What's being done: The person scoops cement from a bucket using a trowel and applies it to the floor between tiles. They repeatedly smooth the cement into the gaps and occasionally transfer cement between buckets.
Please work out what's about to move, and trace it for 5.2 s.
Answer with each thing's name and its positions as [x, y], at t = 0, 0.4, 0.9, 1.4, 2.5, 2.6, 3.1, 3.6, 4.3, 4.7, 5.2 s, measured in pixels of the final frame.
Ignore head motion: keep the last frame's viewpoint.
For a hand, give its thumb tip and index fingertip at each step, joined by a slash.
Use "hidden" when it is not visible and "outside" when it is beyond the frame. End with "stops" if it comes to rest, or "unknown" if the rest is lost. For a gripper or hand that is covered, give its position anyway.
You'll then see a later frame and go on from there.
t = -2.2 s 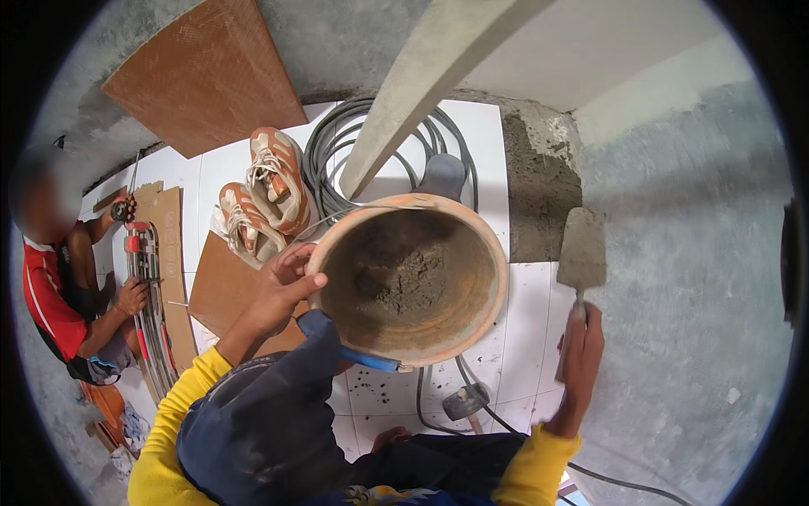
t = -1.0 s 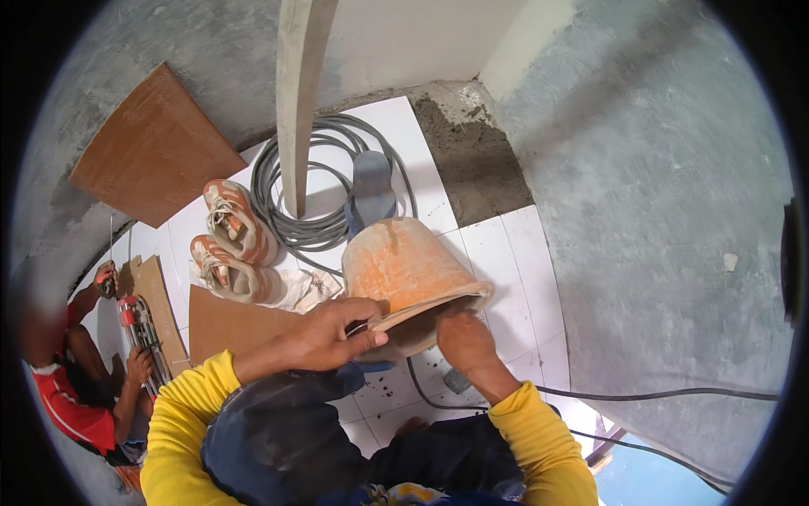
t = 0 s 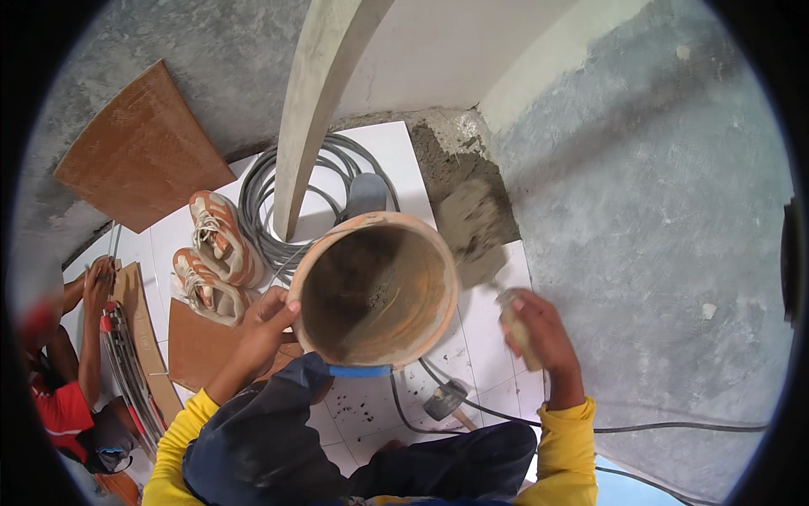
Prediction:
pale orange bucket with blue grip: [374, 291] [383, 294] [392, 281] [402, 298] [391, 304] [396, 296] [384, 282] [390, 295] [342, 503] outside outside
trowel with wooden handle: [493, 276] [530, 169] [433, 310] [397, 324] [397, 350] [403, 337] [543, 218] [515, 224] [549, 493] outside outside
left hand: [296, 303]/[293, 309] [307, 309]/[305, 305] [327, 312]/[324, 292] [343, 335]/[339, 316] [359, 360]/[356, 337] [354, 346]/[350, 319] [328, 320]/[320, 312] [339, 331]/[327, 325] outside outside outside
right hand: [514, 302]/[501, 304] [519, 188]/[529, 181] [448, 357]/[451, 326] [419, 318]/[414, 283] [395, 351]/[393, 347] [414, 334]/[401, 336] [533, 266]/[537, 243] [511, 247]/[510, 240] outside outside outside

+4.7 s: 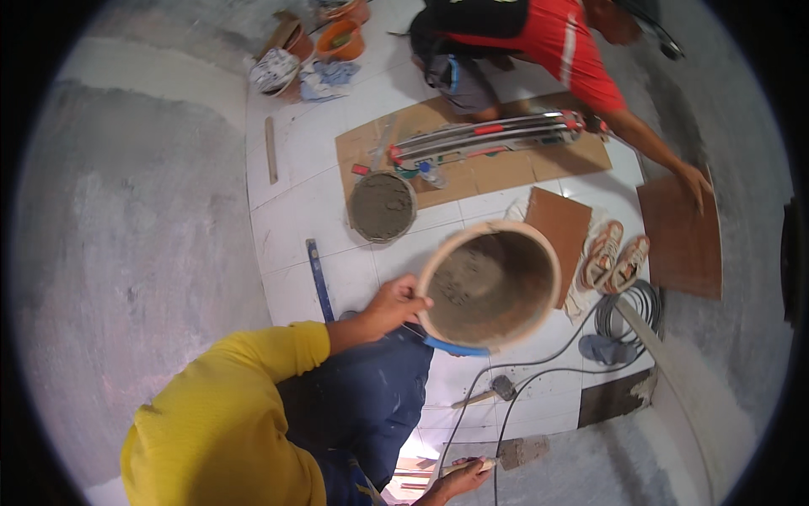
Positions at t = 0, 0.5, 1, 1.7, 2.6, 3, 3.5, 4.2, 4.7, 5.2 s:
pale orange bucket with blue grip: [488, 287] [292, 200] [316, 211] [323, 214] stops
trowel with wooden handle: [502, 459] [433, 318] [401, 214] [400, 217] [349, 211] [413, 214] [405, 213] [389, 204] [336, 221] [411, 193]
left hand: [431, 301]/[429, 294] [272, 232]/[267, 235] [298, 229]/[297, 229] [309, 233]/[306, 231] stops
right hand: [484, 459]/[481, 461] [419, 341]/[435, 344] [401, 225]/[416, 228] [399, 221]/[412, 221] [359, 233]/[364, 225] [412, 213]/[423, 213] [402, 213]/[415, 213] [396, 209]/[406, 209] [341, 232]/[344, 220] [411, 203]/[418, 197]

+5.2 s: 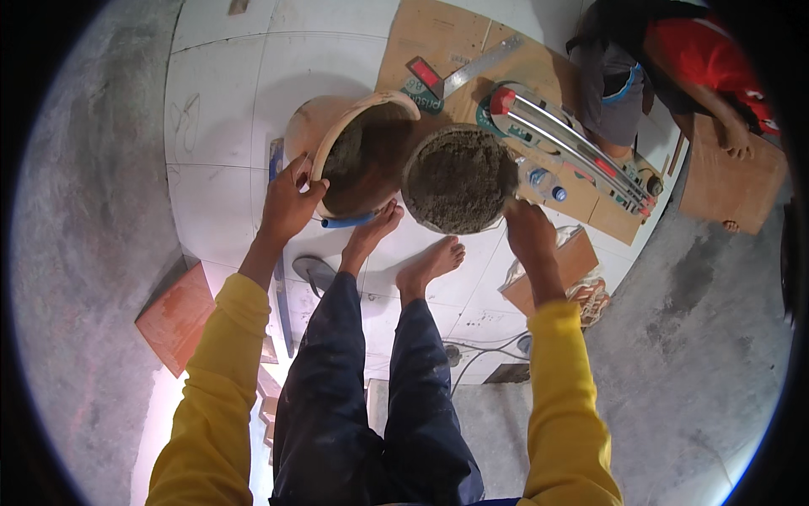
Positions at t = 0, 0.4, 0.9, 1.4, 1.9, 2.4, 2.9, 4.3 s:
trowel with wooden handle: [508, 196] [481, 205] [473, 187] [479, 203] [489, 203] [495, 199] [373, 180] [481, 244]
left hand: [323, 184]/[314, 170] [322, 182]/[308, 158] [322, 185]/[315, 165] [321, 185]/[312, 164] [322, 185]/[316, 174] [315, 181]/[307, 175] [317, 178]/[310, 157] [294, 179]/[290, 173]
right hand: [506, 214]/[515, 209] [484, 246]/[492, 232] [477, 201]/[485, 207] [486, 214]/[496, 218] [506, 224]/[514, 229] [512, 221]/[521, 224] [384, 215]/[391, 194] [476, 292]/[487, 276]

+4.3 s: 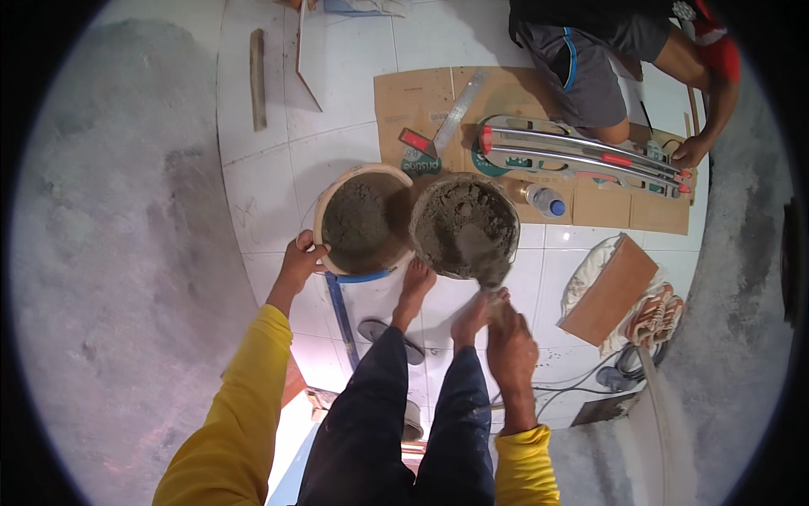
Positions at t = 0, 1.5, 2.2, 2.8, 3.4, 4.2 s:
trowel with wooden handle: [488, 276] [496, 240] [506, 245] [515, 248] [492, 236] [500, 242]
left hand: [329, 248]/[326, 244] [333, 242]/[333, 232] [349, 236]/[346, 218] [345, 252]/[348, 241] [328, 248]/[327, 245] [327, 241]/[328, 233]
right hand: [490, 322]/[502, 306] [512, 268]/[520, 260] [415, 263]/[421, 244] [537, 279]/[549, 265] [493, 246]/[506, 243] [514, 272]/[522, 265]

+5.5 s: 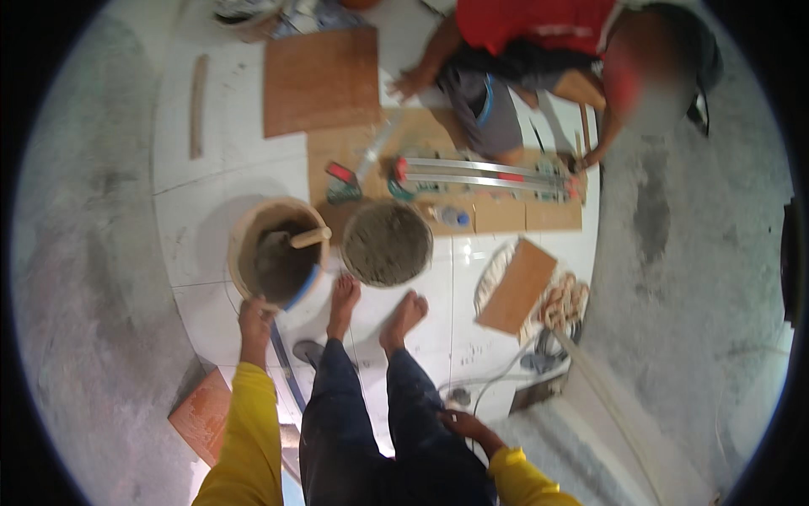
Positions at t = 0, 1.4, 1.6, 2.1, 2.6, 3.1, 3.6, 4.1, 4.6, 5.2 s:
pale orange bucket with blue grip: [278, 253] [212, 419] [215, 416] [213, 391] [197, 382] [199, 411] [219, 433] [182, 414] [89, 150] hidden
trowel with wooden handle: [293, 240] [198, 383] [199, 378] [202, 356] [185, 344] [182, 374] [198, 400] [167, 376] [115, 105] hidden
left hand: [260, 297]/[255, 294] [239, 465]/[238, 458] [260, 463]/[249, 459] [242, 434]/[240, 429] [208, 424]/[215, 418] [245, 462]/[231, 453] [260, 472]/[249, 468] [219, 465]/[210, 459] [48, 239]/[56, 227] unknown
right hand: [435, 415]/[435, 412] [463, 406]/[466, 394] [455, 406]/[460, 390] [436, 392]/[448, 378] [438, 388]/[449, 370] [417, 357]/[433, 331] [293, 191]/[319, 158] [457, 356]/[464, 370] [412, 289]/[408, 297] [472, 174]/[473, 185]

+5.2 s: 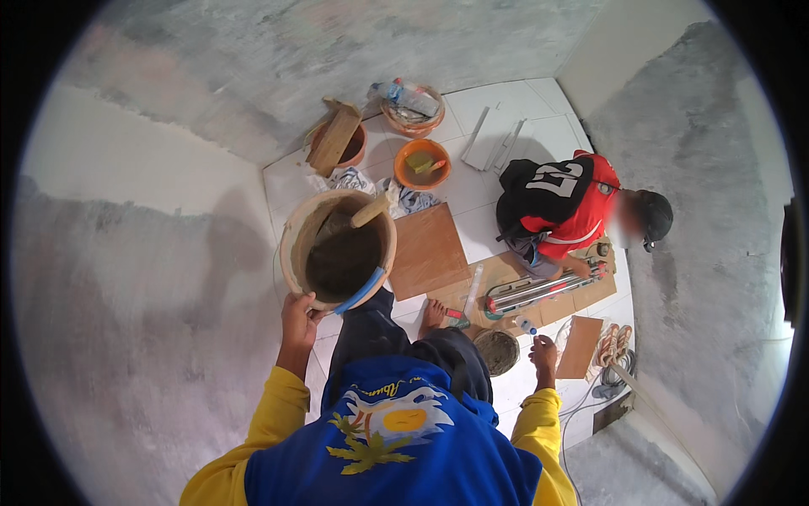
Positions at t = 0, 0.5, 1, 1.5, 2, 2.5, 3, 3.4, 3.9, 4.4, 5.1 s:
pale orange bucket with blue grip: [338, 249] [366, 235] [403, 230] [423, 222] [419, 213] [415, 207] [414, 211] [412, 216] [415, 217] [421, 216] [424, 218]
trowel with wooden handle: [354, 220] [381, 217] [416, 214] [432, 204] [429, 194] [423, 188] [420, 192] [420, 200] [434, 199] [424, 221] [444, 206]
yellow-green sponge: [418, 161] [418, 161] [418, 161] [425, 159] [431, 157] [422, 205] [434, 175] [426, 170] stops
left hand: [311, 294]/[307, 287] [342, 268]/[338, 266] [389, 262]/[384, 264] [409, 249]/[405, 252] [408, 242]/[403, 245] [407, 235]/[403, 237] [407, 239]/[401, 241] [405, 244]/[401, 248] [408, 243]/[397, 241] [411, 247]/[408, 243] [413, 248]/[410, 247]
right hand: [534, 336]/[536, 336] [490, 265]/[499, 260] [429, 179]/[430, 172] [427, 176]/[425, 158] [425, 159]/[428, 156] [419, 207]/[418, 199] [422, 179]/[424, 169] [435, 197]/[432, 183] [444, 205]/[444, 194] [426, 227]/[438, 231] [448, 212]/[451, 203]

